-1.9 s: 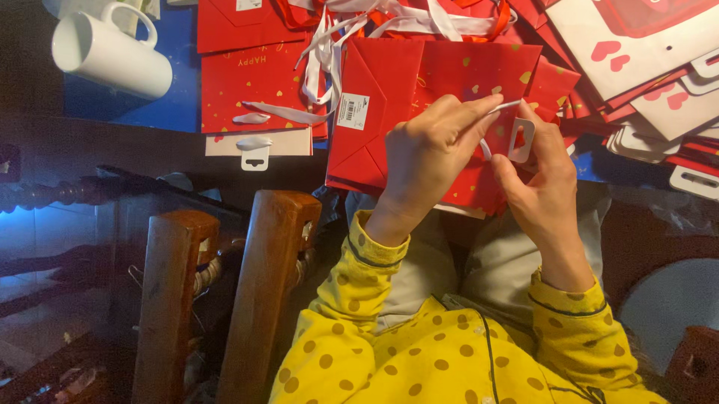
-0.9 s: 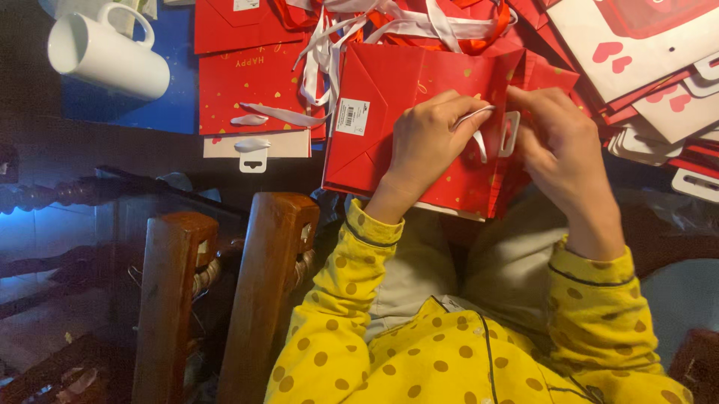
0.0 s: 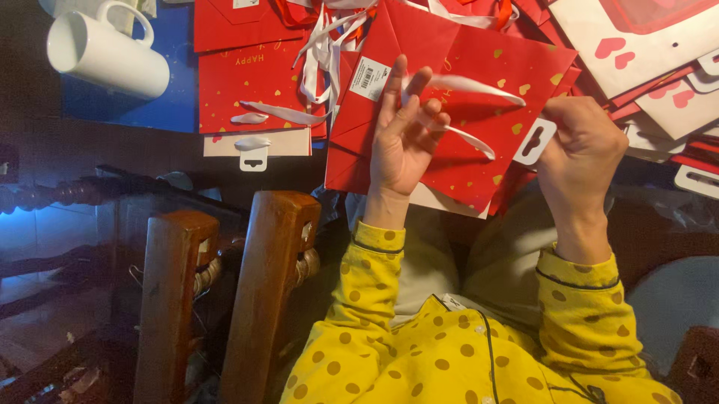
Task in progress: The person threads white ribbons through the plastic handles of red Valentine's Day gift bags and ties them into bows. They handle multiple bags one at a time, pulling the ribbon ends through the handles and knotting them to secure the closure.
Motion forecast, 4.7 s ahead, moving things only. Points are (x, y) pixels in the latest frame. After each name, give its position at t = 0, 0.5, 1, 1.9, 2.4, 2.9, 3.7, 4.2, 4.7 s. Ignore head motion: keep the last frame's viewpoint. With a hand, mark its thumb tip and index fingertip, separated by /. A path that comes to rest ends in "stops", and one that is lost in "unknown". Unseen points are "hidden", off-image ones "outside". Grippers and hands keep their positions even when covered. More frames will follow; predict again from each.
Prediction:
red Valentine's gift bag with gold hearts: (452, 107) (464, 111) (478, 111) (492, 111) (509, 95) (510, 101) (504, 123) (578, 118) (559, 143)
white ribbon: (466, 85) (501, 106) (611, 108) (530, 127) (542, 116) (638, 116) (562, 120) (595, 143) (595, 182)
left hand: (414, 100)/(402, 55) (459, 109)/(469, 78) (504, 134)/(508, 83) (531, 128)/(508, 107) (550, 116)/(525, 93) (567, 131)/(530, 97) (529, 171)/(534, 137) (568, 177)/(589, 140) (534, 193)/(563, 157)
right hand: (540, 126)/(543, 114) (655, 116)/(647, 121) outside/(715, 131) (601, 153)/(588, 143) (564, 132)/(575, 129) (676, 121)/(672, 134) (540, 193)/(544, 152) (612, 214)/(602, 186) (597, 194)/(620, 173)

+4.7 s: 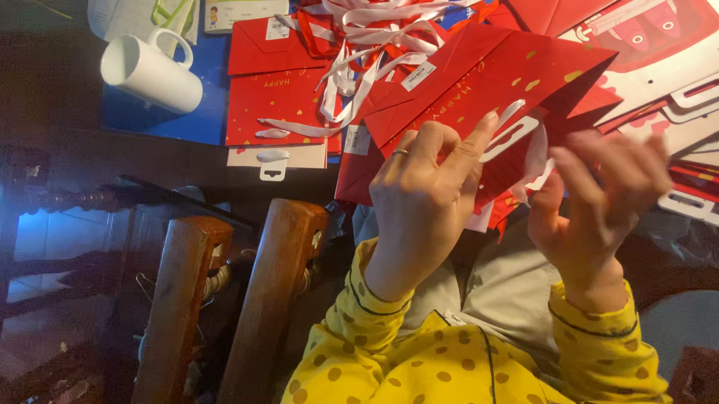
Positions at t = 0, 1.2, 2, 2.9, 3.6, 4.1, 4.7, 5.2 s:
red Valentine's gift bag with gold hearts: (483, 101) (520, 108) (506, 138) (573, 42) (561, 144) (561, 144) (567, 131) (563, 132)
white ribbon: (535, 157) (531, 104) hidden hidden hidden hidden hidden hidden
white ribbon: (320, 131) (320, 131) (320, 131) (579, 1) (623, 190) outside outside (649, 129)
left hand: (475, 161)/(491, 117) (501, 139)/(514, 109) (512, 145)/(517, 134) (600, 18)/outside (628, 216)/(638, 209) (667, 214)/(677, 206) (673, 152)/(646, 114) (641, 153)/(622, 127)
right hand: (540, 172)/(553, 144) (578, 199)/(569, 160) (577, 143)/(605, 113) (647, 26)/(642, 17) (657, 191)/(649, 186) outside outside (654, 152)/(656, 147)

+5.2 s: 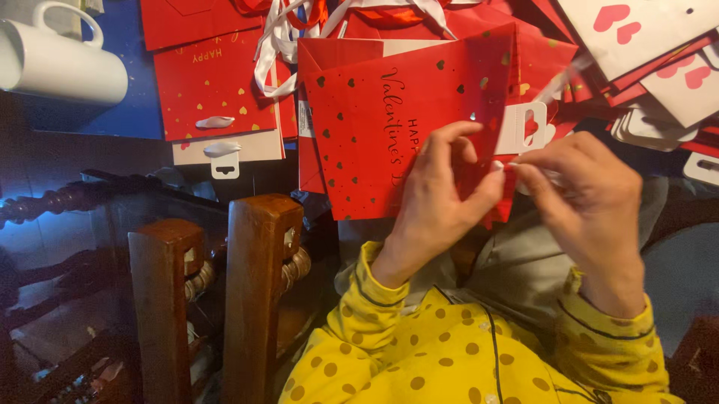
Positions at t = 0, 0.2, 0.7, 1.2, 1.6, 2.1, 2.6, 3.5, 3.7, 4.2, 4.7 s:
red Valentine's gift bag with gold hearts: (410, 126) (404, 127) (406, 131) (406, 134) (407, 137) (410, 138) (414, 139) stops
white ribbon: (539, 112) (519, 168) (515, 180) (513, 179) (508, 184) (471, 179) (463, 181) (428, 159) (448, 178) (425, 171) (377, 174)
left hand: (496, 177)/(469, 127) (460, 171)/(446, 126) (471, 169)/(456, 129) (467, 183)/(457, 139) (466, 176)/(466, 166) (448, 162)/(453, 158) (455, 180)/(459, 168) (415, 149)/(429, 141) (402, 143)/(418, 137) (418, 162)/(419, 157) (340, 182)/(336, 165)
right hand: (524, 169)/(526, 161) (496, 171)/(500, 158) (490, 170)/(494, 161) (490, 181)/(496, 171) (485, 181)/(489, 167) (480, 185)/(484, 177) (484, 186)/(485, 174) (495, 191)/(502, 183) (539, 190)/(548, 185) (460, 196)/(470, 160) (471, 196)/(481, 162)

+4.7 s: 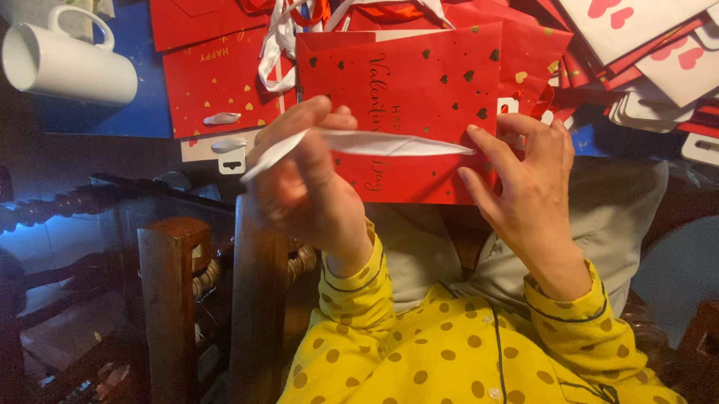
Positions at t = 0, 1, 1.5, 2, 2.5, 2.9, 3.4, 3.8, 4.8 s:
red Valentine's gift bag with gold hearts: (401, 117) (404, 111) (403, 115) (405, 117) (404, 112) (407, 115) (411, 124) (413, 123) (420, 103)
white ribbon: (359, 143) (461, 145) (464, 147) (467, 146) (524, 83) (545, 98) (554, 106) (597, 111) (504, 139)
left hand: (309, 136)/(305, 118) (464, 92)/(462, 85) (467, 102)/(473, 82) (468, 106)/(480, 74) (450, 96)/(453, 77) (450, 101)/(441, 69) (449, 135)/(450, 82) (477, 127)/(458, 78) (474, 144)/(471, 108)
right hand: (466, 173)/(476, 132) (485, 142)/(511, 87) (504, 124)/(510, 82) (499, 92)/(505, 63) (605, 87)/(613, 93) (672, 95)/(688, 101) (667, 100)/(676, 93) (694, 89)/(703, 71) (540, 140)/(527, 147)

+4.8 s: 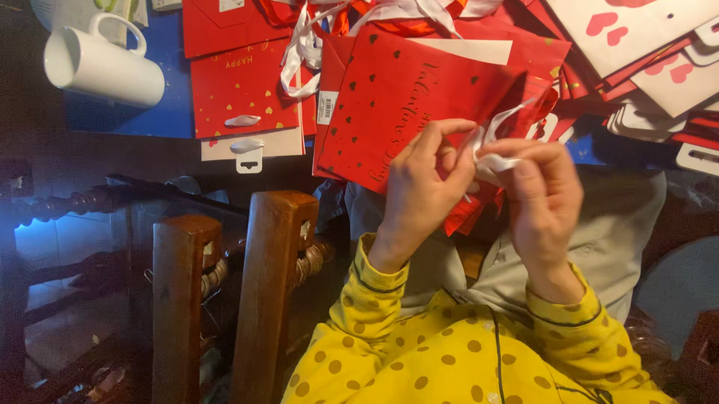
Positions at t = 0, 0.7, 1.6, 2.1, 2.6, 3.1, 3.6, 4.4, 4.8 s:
red Valentine's gift bag with gold hearts: (421, 118) (415, 105) (438, 101) (443, 120) stops
white ribbon: (494, 151) (485, 139) (501, 120) stops
white ribbon: hidden hidden hidden (326, 69) (508, 153) (628, 235) (588, 245) (563, 227) (490, 226)
white and red gift bag with fish print: (629, 25) (629, 25) (629, 25) (629, 25) (629, 25) (629, 25) (684, 41) (645, 45) (529, 65)
left hand: (469, 156)/(467, 123) (462, 140)/(466, 113) (349, 93)/(326, 72) (334, 91)/(330, 89) (512, 191)/(509, 183) (573, 160)/(575, 147) (612, 83)/(605, 64) (583, 72)/(594, 32) (482, 69)/(490, 45)
right hand: (524, 153)/(514, 159) (497, 166)/(503, 144) (481, 161)/(476, 147) (477, 170)/(468, 153) (532, 178)/(522, 169) outside (673, 186)/(645, 179) (629, 190)/(611, 188) (511, 189)/(517, 187)

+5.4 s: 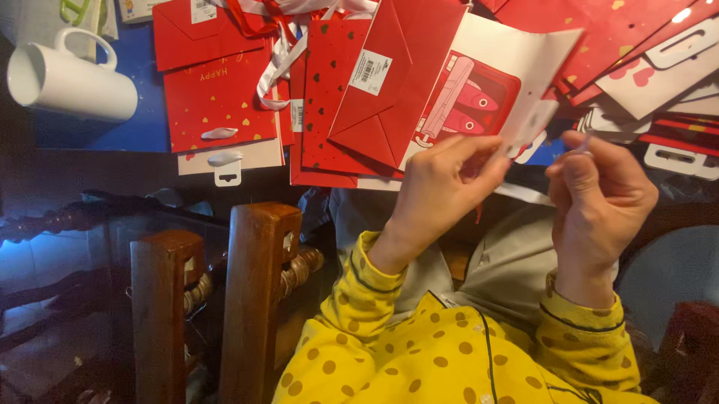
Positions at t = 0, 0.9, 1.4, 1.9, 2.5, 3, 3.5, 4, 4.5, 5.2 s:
white ribbon: (526, 194) (504, 159) (482, 153) (468, 152) (438, 141) (456, 201) (480, 160) (495, 162) (501, 169) (464, 164)
white and red gift bag with fish print: (449, 90) (457, 107) (457, 108) (455, 110) (457, 111) (451, 110) (454, 119) (448, 120) (445, 126) (435, 135)
left hand: (498, 166)/(494, 147) (492, 173)/(496, 144) (466, 147)/(468, 141) (491, 166)/(489, 155) (426, 144)/(427, 136) (356, 223)/(351, 217) (480, 122)/(486, 96) (502, 121)/(499, 114) (498, 125)/(499, 120) (497, 112)/(504, 105)
right hand: (579, 155)/(575, 142) (511, 166)/(514, 150) (513, 169)/(514, 157) (516, 175)/(508, 152) (531, 177)/(519, 153) (519, 158)/(519, 142) (521, 173)/(547, 126) (519, 170)/(543, 117) (521, 179)/(526, 118) (524, 118)/(522, 108)

